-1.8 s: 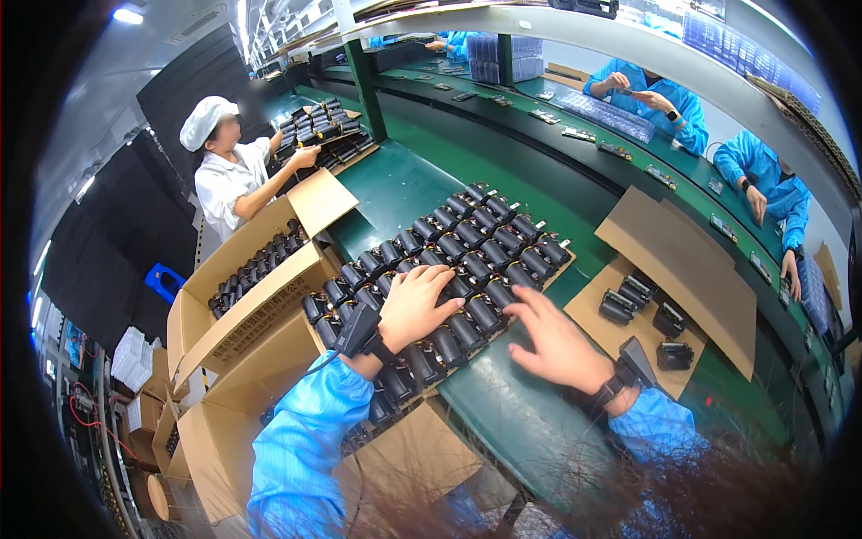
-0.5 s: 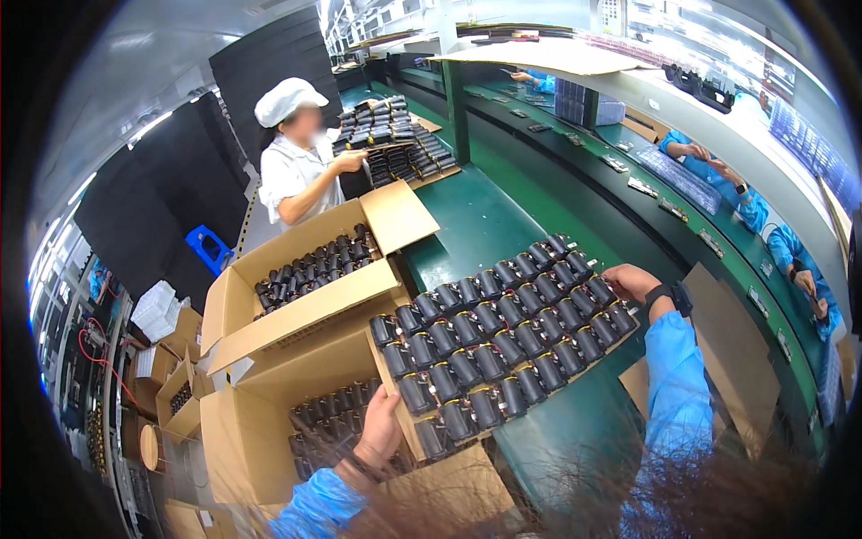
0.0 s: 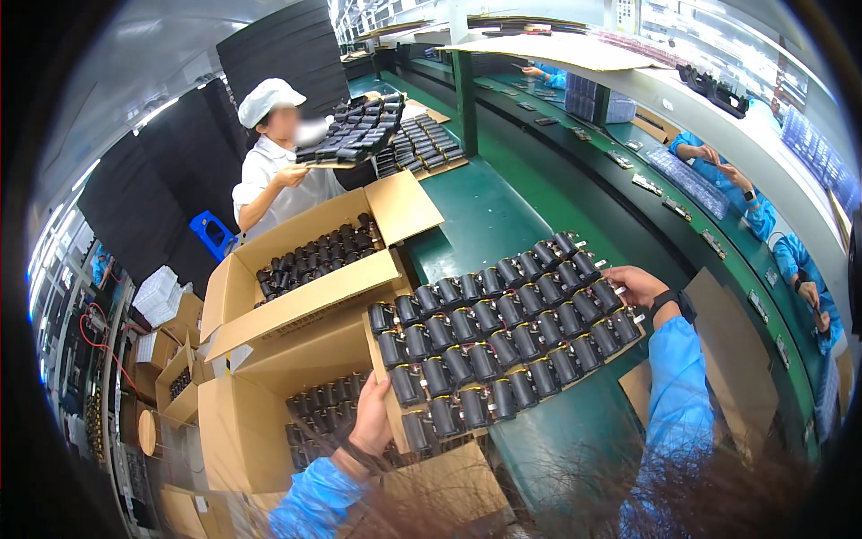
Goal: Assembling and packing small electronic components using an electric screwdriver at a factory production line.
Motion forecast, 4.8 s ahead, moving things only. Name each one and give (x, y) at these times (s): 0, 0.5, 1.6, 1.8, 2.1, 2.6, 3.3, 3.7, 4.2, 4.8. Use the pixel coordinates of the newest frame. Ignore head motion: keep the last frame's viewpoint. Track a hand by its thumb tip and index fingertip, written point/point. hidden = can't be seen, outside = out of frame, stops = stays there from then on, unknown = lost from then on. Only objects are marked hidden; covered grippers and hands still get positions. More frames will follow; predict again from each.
cardboard tray of black components: (501, 342) (502, 338) (515, 331) (518, 328) (521, 328) (520, 329) (518, 338) (523, 341) (513, 334) (523, 323)
left hand: (387, 376)/(395, 363) (380, 365)/(388, 350) (365, 388)/(370, 372) (368, 389)/(373, 373) (369, 391)/(374, 377) (372, 387)/(376, 372) (370, 379)/(373, 366) (364, 383)/(367, 373) (371, 380)/(376, 370) (359, 356)/(377, 355)
right hand: (606, 276)/(599, 278) (612, 280)/(608, 283) (580, 278)/(570, 279) (575, 279)/(569, 281) (575, 277)/(571, 279) (573, 273)/(569, 275) (575, 268)/(567, 268) (574, 261)/(564, 261) (576, 270)/(568, 265) (567, 248)/(557, 274)

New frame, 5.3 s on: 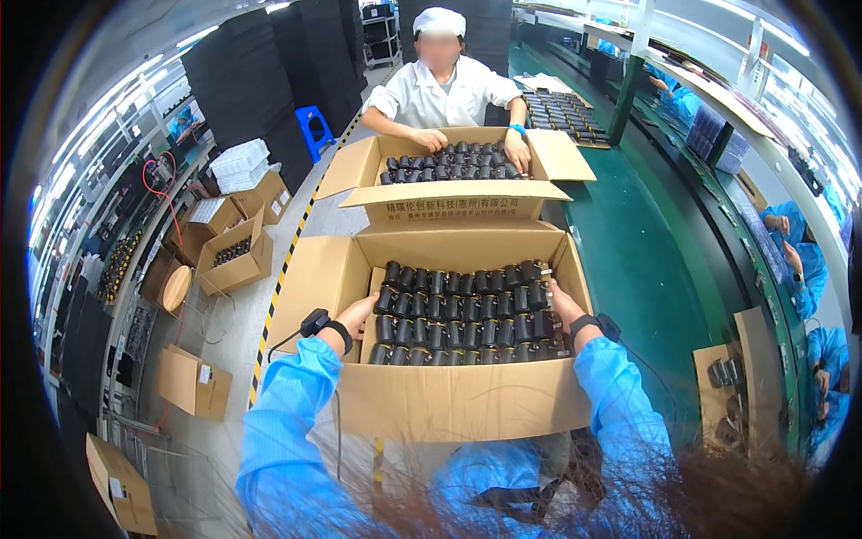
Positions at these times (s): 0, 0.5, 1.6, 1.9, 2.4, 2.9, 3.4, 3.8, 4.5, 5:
cardboard tray of black components: (465, 318) (465, 328) (351, 324) stops
light cardboard divider sheet: hidden hidden hidden hidden hidden (788, 416) (415, 360) (429, 337) (449, 314) (469, 326)
left hand: (379, 292)/(380, 307) (406, 313)/(389, 292) (444, 310)/(445, 291) (426, 301)/(429, 282) unknown
right hand: (548, 277)/(545, 286) (546, 275)/(546, 285) (593, 319)/(598, 308) unknown

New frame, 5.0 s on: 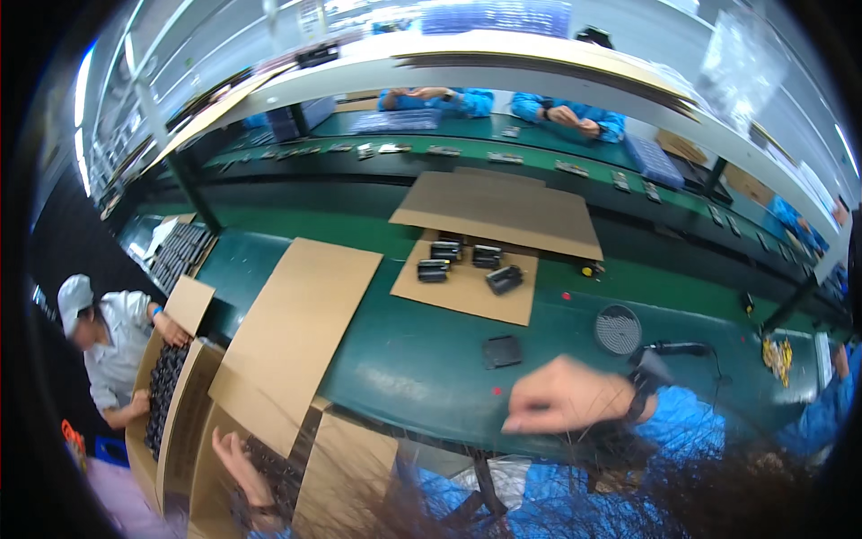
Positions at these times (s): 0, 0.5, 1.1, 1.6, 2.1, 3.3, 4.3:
large brown cardboard sheet: (498, 213) (520, 211) (518, 208) (520, 216) stops
black component with yellow gear: (593, 269) (593, 269) (576, 264) (508, 321) (505, 347) (524, 337) (562, 364)
black square fixture: (502, 352) (502, 352) (502, 352) (502, 352) (502, 352) (561, 358) hidden
left hand: (234, 438)/(222, 427) (475, 335)/(474, 310) (570, 279)/(584, 255) (520, 332)/(506, 309) (506, 367)/(510, 323) (520, 355)/(519, 324) (545, 382)/(564, 348)
right hand: (519, 419)/(533, 407) (598, 244)/(612, 235) (602, 231)/(595, 230) (648, 280)/(644, 275) (676, 365)/(671, 360) (563, 371)/(575, 333) (693, 329)/(687, 367)

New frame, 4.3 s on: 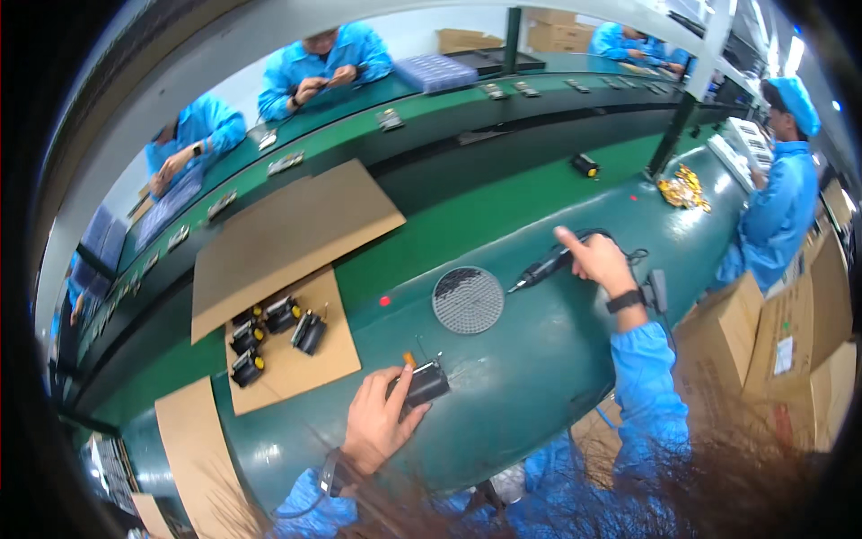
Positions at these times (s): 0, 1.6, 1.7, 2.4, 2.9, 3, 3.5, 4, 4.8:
black component with yellow gear: (423, 383) (472, 372) (473, 373) stops
black electric screwdriver: (558, 259) (571, 225) (573, 226) (571, 246) stops
left hand: (421, 409)/(411, 370) (458, 398)/(455, 354) (459, 398)/(456, 354) (457, 401)/(456, 358) (459, 403)/(457, 355) (461, 405)/(457, 356) (460, 408)/(454, 362) (456, 398)/(456, 347) (458, 412)/(455, 366)
right hand: (561, 234)/(581, 273) (536, 233)/(548, 213) (539, 235)/(551, 217) (536, 258)/(551, 245) (533, 263)/(548, 250) (532, 263)/(547, 250) (526, 269)/(543, 255) stops

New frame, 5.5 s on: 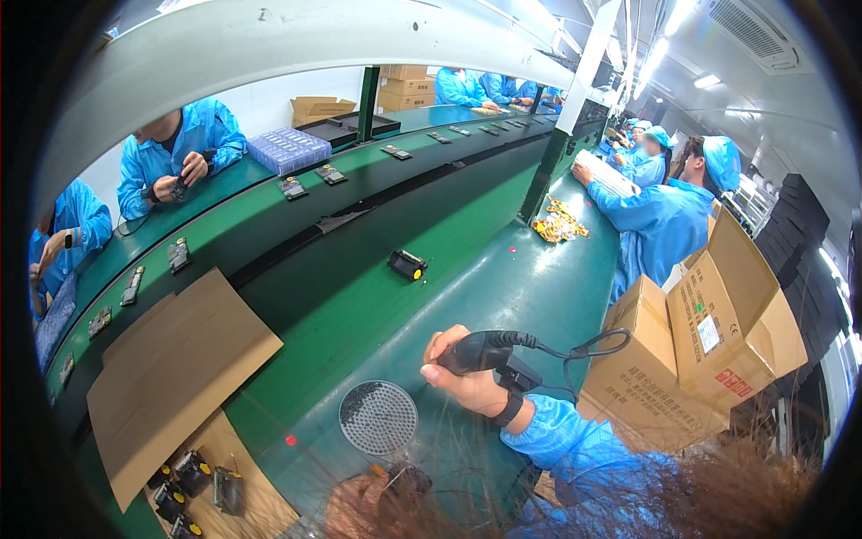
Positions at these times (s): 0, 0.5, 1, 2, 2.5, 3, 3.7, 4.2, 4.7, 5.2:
black electric screwdriver: (473, 353) (475, 352) (484, 341) (428, 374) (426, 381) (429, 374) (450, 383) (462, 443) (458, 439) (447, 454)
right hand: (422, 373)/(436, 354) (422, 373)/(437, 354) (442, 361)/(449, 343) (457, 384)/(406, 368) (445, 396)/(403, 380) (454, 384)/(405, 368) (506, 379)/(433, 367) (523, 458)/(438, 441) (515, 452)/(436, 438) (495, 479)/(423, 452)

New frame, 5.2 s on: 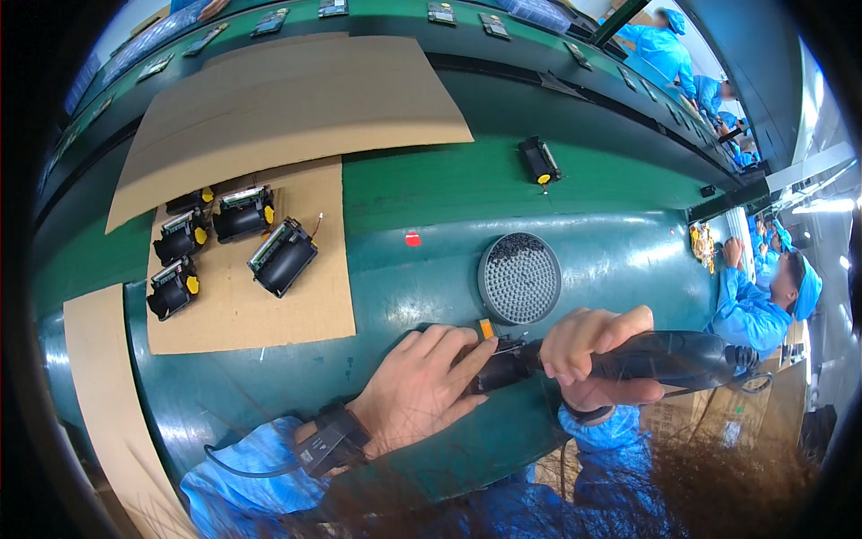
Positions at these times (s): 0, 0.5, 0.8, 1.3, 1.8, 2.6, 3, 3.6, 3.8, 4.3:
black electric screwdriver: (636, 358) (635, 359) (631, 360) (627, 366) (639, 282) (646, 355) (618, 372) (613, 372) (608, 372) (619, 362)
right hand: (659, 409)/(608, 342) (655, 408)/(603, 346) (637, 401)/(595, 345) (630, 396)/(591, 346) (641, 279)/(622, 259) (694, 370)/(643, 335) (632, 406)/(590, 352) (627, 404)/(582, 357) (611, 401)/(575, 357) (621, 391)/(575, 347)

